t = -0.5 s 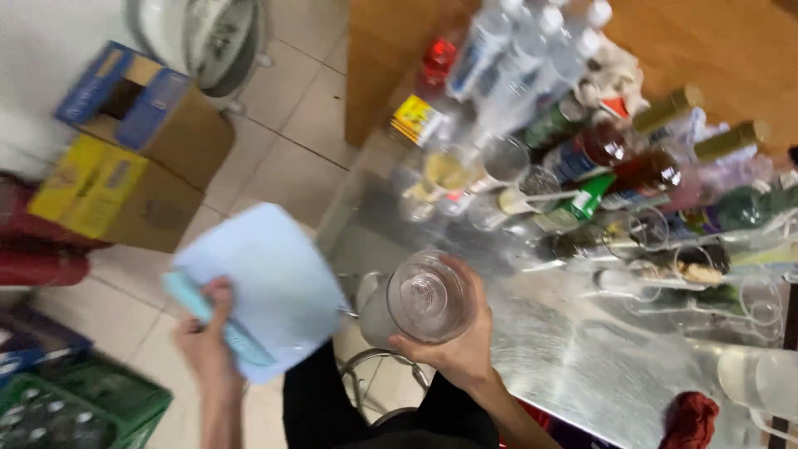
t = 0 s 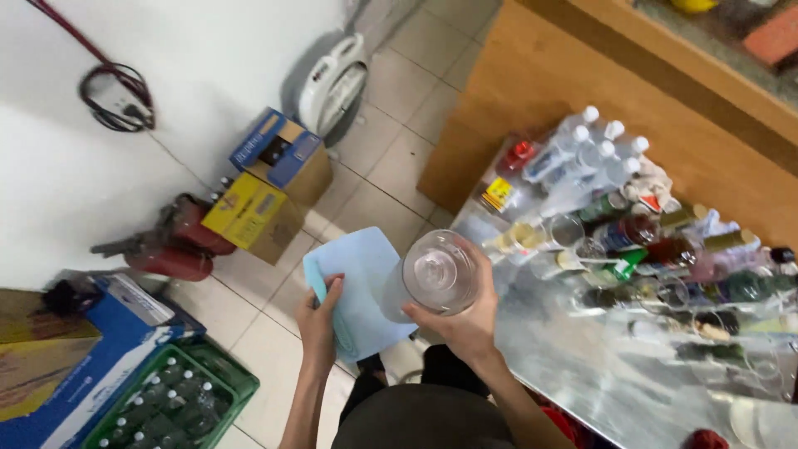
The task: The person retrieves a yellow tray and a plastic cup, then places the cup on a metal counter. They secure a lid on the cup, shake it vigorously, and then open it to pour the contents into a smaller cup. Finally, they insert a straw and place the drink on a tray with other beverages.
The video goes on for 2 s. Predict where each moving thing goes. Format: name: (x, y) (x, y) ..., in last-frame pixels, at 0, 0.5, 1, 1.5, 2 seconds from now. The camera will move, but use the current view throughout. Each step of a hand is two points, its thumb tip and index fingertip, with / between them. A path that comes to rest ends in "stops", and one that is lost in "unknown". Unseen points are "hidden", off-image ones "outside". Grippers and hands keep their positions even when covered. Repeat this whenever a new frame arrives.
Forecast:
light blue cutting board with teal knife: (358, 293) (307, 204) (306, 60) outside outside
clear plastic shaker cup: (433, 277) (410, 177) (401, 19) outside outside
left hand: (341, 282)/(342, 279) (288, 184)/(286, 187) (288, 38)/(288, 48) outside outside
right hand: (407, 307)/(459, 243) (381, 193)/(436, 144) (373, 36)/outside outside outside

